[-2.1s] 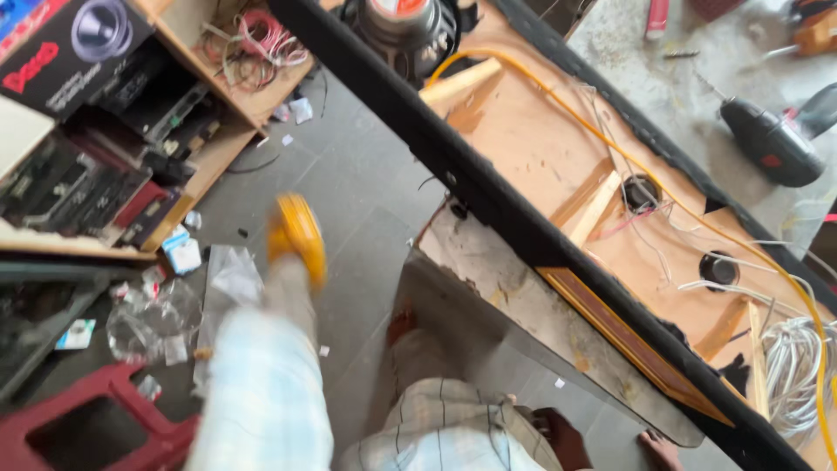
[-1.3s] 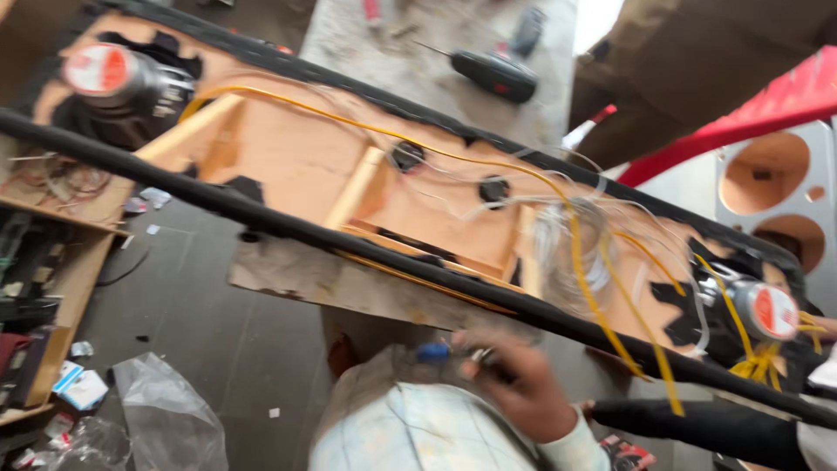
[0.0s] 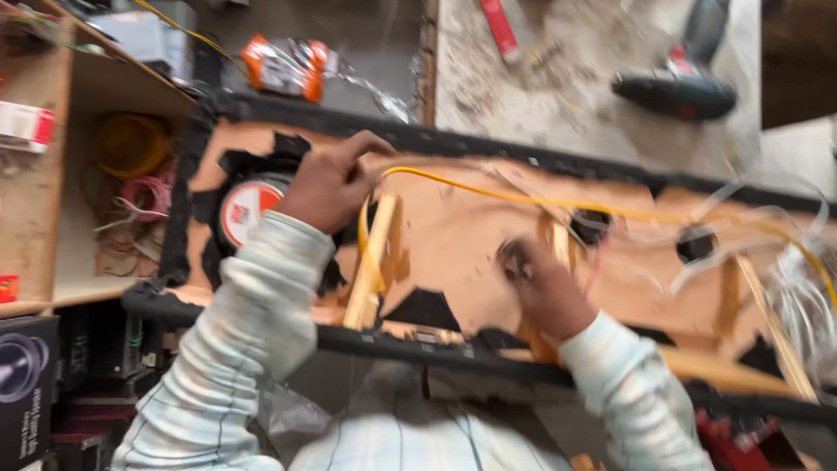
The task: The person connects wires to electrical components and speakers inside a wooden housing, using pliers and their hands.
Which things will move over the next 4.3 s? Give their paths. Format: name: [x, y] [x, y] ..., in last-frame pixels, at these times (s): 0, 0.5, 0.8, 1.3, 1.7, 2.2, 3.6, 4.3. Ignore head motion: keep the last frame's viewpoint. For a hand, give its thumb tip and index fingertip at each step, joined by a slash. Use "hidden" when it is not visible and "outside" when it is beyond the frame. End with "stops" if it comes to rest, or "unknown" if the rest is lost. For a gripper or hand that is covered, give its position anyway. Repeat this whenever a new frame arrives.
blue-handled pliers: [517, 262] [538, 221] [524, 219] [484, 217] [483, 221] [479, 220] stops
long yellow cable: [602, 209] [600, 213] [587, 212] [569, 212] stops
left hand: [384, 198]/[390, 176] [453, 221]/[446, 206] [475, 205]/[475, 198] [470, 199]/[456, 194] [462, 203]/[455, 201] [463, 199]/[453, 197] [455, 207]/[453, 205] [453, 205]/[458, 198]
right hand: [501, 272]/[503, 258] [520, 215]/[510, 208] [505, 215]/[498, 221] [490, 244]/[489, 231] [490, 248]/[486, 233] [488, 243]/[481, 233] [487, 244]/[482, 234] [483, 240]/[479, 228]

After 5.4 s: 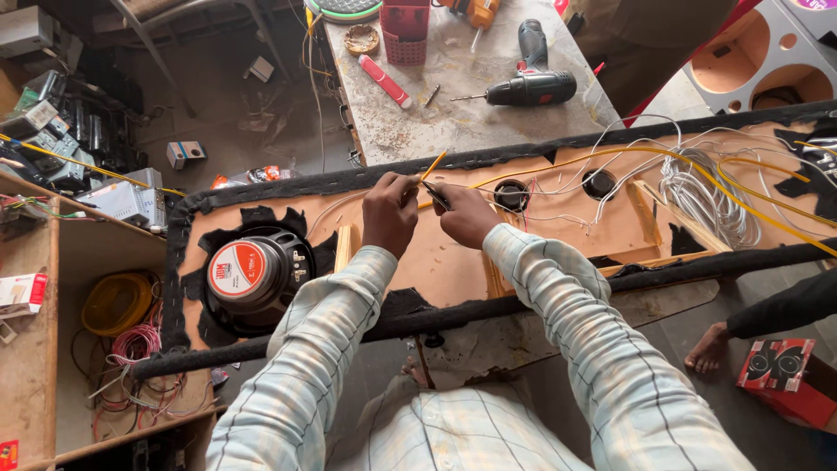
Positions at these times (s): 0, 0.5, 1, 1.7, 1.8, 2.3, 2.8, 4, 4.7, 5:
left hand: [414, 187]/[417, 176] [413, 187]/[416, 175] [414, 193]/[421, 180] [414, 187]/[413, 187] [414, 186]/[411, 187] [421, 187]/[411, 185] [419, 190]/[411, 187] [421, 184]/[416, 184] [421, 184]/[420, 184] [444, 200]/[398, 198]

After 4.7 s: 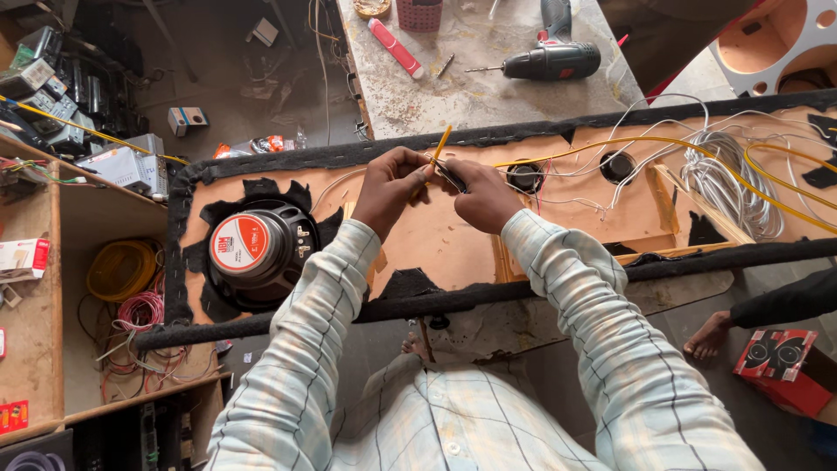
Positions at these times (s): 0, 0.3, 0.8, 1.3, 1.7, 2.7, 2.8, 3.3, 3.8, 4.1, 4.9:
blue-handled pliers: [451, 177] [444, 180] [445, 136] [446, 131] [439, 146] [431, 160] [430, 152] [417, 154] [417, 155] [422, 159] [427, 183]
long yellow cable: [536, 158] [541, 159] [541, 152] [527, 150] [528, 153] [523, 152] [524, 155] [524, 154] [527, 153] [527, 154] [496, 132]
left hand: [431, 163]/[430, 163] [454, 180]/[406, 178] [409, 143]/[406, 155] [411, 150]/[412, 153] [398, 141]/[398, 141] [414, 142]/[392, 157] [400, 140]/[382, 156] [394, 143]/[391, 140] [399, 143]/[394, 141] [409, 148]/[392, 145] [275, 143]/[276, 134]
right hand: [464, 193]/[446, 179] [457, 204]/[448, 189] [427, 136]/[427, 137] [423, 137]/[426, 140] [424, 153]/[428, 148] [432, 162]/[428, 143] [430, 159]/[432, 139] [432, 172]/[423, 158] [431, 172]/[424, 161] [429, 168]/[425, 161] [435, 193]/[428, 177]

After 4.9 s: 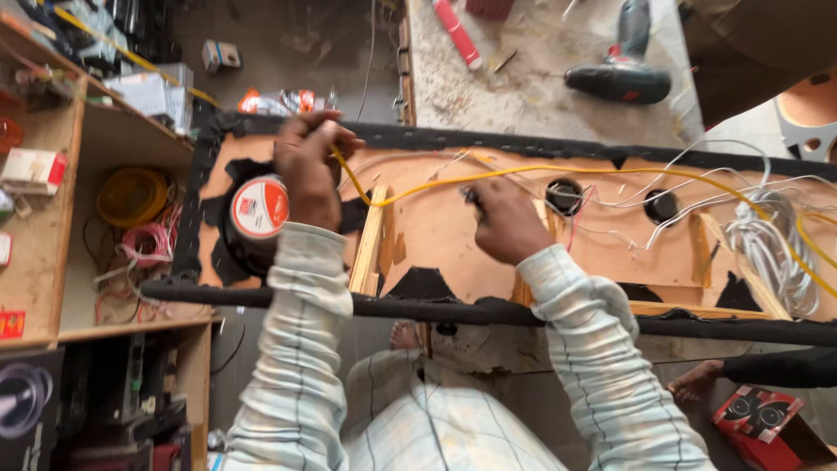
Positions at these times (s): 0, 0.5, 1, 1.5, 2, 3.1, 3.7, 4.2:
blue-handled pliers: [472, 199] [382, 145] [442, 234] [449, 220] [510, 225] [676, 209] [719, 184] [674, 252]
long yellow cable: [562, 169] [543, 175] [589, 192] [558, 203] [557, 198] [582, 180] [570, 197] [629, 179]
thin white wire: [418, 157] [485, 169] [510, 174] [444, 170] [419, 160] [476, 161] [514, 150] [514, 150]
left hand: [332, 125]/[334, 115] [310, 193]/[308, 192] [419, 247]/[427, 250] [415, 182]/[418, 190] [344, 146]/[344, 148] [256, 117]/[262, 123] [273, 173]/[257, 179] [356, 191]/[347, 196]
right hand: [478, 212]/[475, 193] [387, 161]/[380, 154] [459, 227]/[453, 210] [464, 240]/[452, 218] [511, 219]/[510, 205] [661, 214]/[662, 204] [704, 188]/[714, 179] [662, 265]/[683, 272]

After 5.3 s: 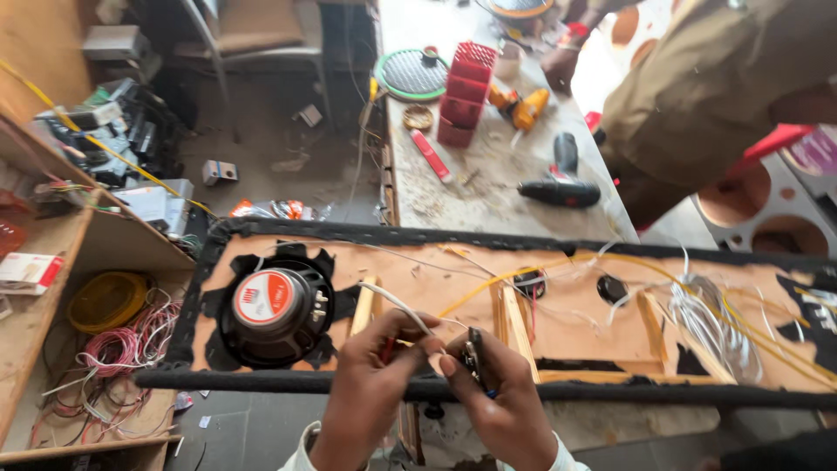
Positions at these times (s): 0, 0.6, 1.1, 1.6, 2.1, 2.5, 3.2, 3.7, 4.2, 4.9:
blue-handled pliers: [473, 358] [467, 350] [477, 340] [441, 262] [462, 257] [495, 244] [474, 257] [462, 260] [466, 265] [469, 269]
long yellow cable: [530, 268] [516, 302] [532, 294] [541, 280] [532, 292] [551, 287] [544, 291] [542, 285] [547, 290] [551, 291]
thin white wire: [399, 304] [399, 288] [415, 280] [384, 216] [420, 254] [448, 283] [437, 284] stops
left hand: [432, 336]/[435, 331] [430, 311]/[433, 318] [450, 305]/[449, 311] [421, 235]/[414, 247] [446, 253]/[431, 246] [462, 256]/[445, 248] [451, 247]/[450, 245] [444, 240]/[443, 240] [451, 255]/[447, 251] [441, 234]/[449, 232]
right hand: [445, 361]/[451, 364] [447, 356]/[461, 343] [454, 343]/[477, 339] [434, 270]/[441, 265] [457, 260]/[459, 254] [489, 251]/[488, 247] [454, 261]/[457, 264] [466, 273]/[463, 262] [474, 277]/[469, 271] [456, 256]/[449, 262]

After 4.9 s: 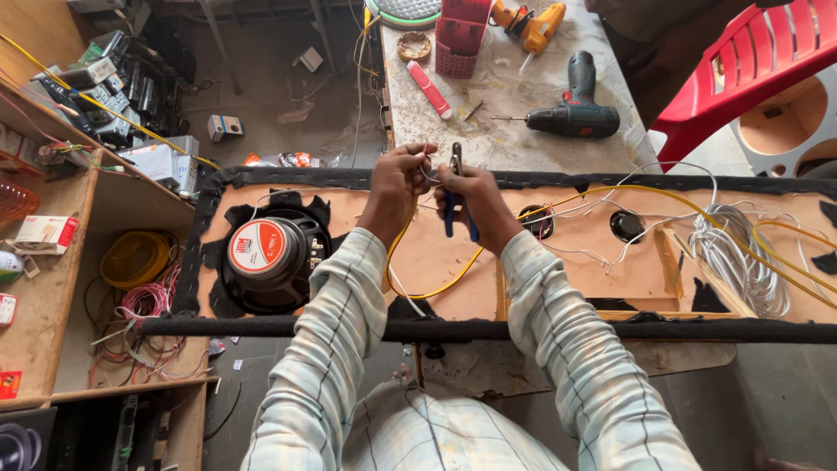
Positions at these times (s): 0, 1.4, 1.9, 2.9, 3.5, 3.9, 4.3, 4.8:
blue-handled pliers: [455, 187] [458, 172] [467, 231] [462, 237] stops
left hand: [424, 149]/[434, 146] [455, 162]/[422, 172] [432, 153]/[420, 146] [444, 172]/[442, 162] [435, 159]/[436, 163] [423, 161]/[422, 160] [429, 172]/[428, 166] [434, 172]/[438, 166]
right hand: [442, 173]/[434, 180] [462, 186]/[464, 164] [446, 171]/[456, 157] [483, 148]/[475, 149] [458, 157]/[452, 155] [442, 172]/[440, 166] [441, 171]/[444, 158] [448, 171]/[459, 148]

